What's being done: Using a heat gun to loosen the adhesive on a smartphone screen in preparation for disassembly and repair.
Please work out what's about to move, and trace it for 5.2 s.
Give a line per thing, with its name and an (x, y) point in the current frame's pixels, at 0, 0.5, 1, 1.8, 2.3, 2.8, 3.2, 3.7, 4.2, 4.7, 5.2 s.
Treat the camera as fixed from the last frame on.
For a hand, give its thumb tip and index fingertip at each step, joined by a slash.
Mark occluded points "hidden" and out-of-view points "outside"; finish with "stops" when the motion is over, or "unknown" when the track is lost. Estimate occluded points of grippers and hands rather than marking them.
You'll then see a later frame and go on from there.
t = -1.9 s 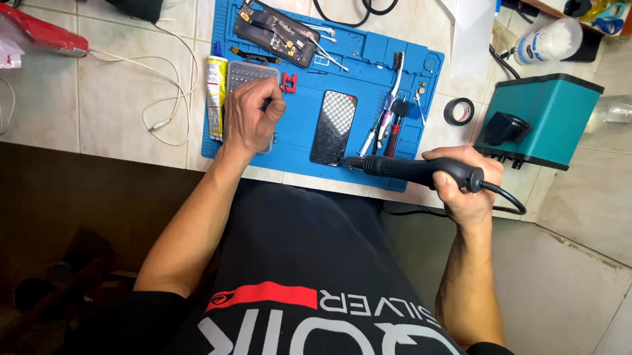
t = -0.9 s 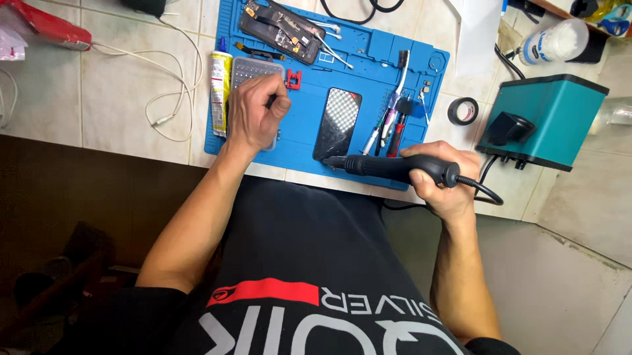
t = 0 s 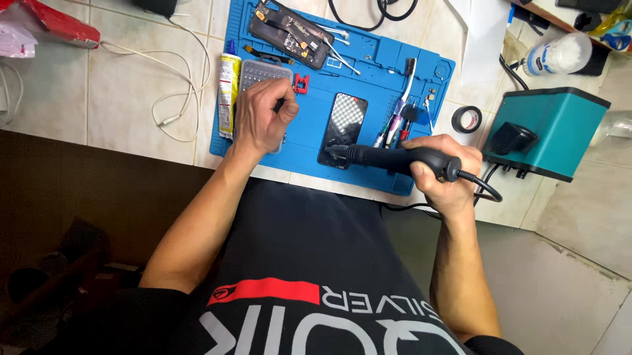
black heat gun handpiece: (393, 160) (401, 138) (412, 119) (418, 95) (371, 141) (456, 186) (491, 172) (545, 151) (550, 146) (499, 130) (557, 120)
left hand: (299, 105)/(287, 112) (299, 104)/(286, 112) (299, 104)/(285, 111) (376, 152)/(361, 147) (390, 155)/(397, 132) (441, 195)/(431, 180) (468, 190)/(465, 167) (479, 183)/(484, 163) (474, 180)/(474, 160) (462, 183)/(458, 172) (429, 153)/(432, 142)
right hand: (411, 161)/(408, 142) (425, 144)/(423, 123) (438, 125)/(438, 106) (483, 143)/(455, 107) (423, 157)/(373, 179) (414, 198)/(424, 168) (422, 193)/(425, 184) (458, 173)/(451, 173) (471, 166)/(461, 169) (446, 175)/(449, 171) (420, 162)/(418, 154)

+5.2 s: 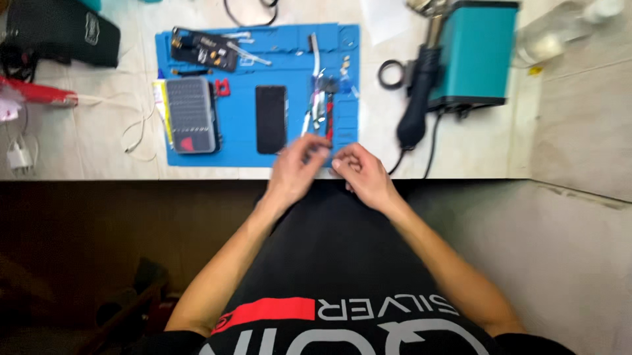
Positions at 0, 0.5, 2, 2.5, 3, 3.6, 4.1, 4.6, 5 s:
black smartphone with cracked screen: (271, 119) (243, 119) (253, 132) (209, 126) (183, 116) (156, 95) (161, 87) (167, 93) (177, 95)
left hand: (327, 151)/(330, 143) (233, 132)/(224, 118) (231, 120)/(245, 96) (182, 120)/(209, 71) (149, 121)/(186, 68) (110, 94)/(161, 46) (109, 90)/(159, 42) (120, 96)/(158, 48) (130, 98)/(158, 53)
right hand: (335, 164)/(337, 159) (243, 135)/(267, 111) (271, 129)/(267, 123) (224, 151)/(239, 128) (195, 160)/(225, 120) (178, 118)/(199, 86) (183, 137)/(208, 84) (190, 144)/(214, 91) (199, 158)/(217, 98)

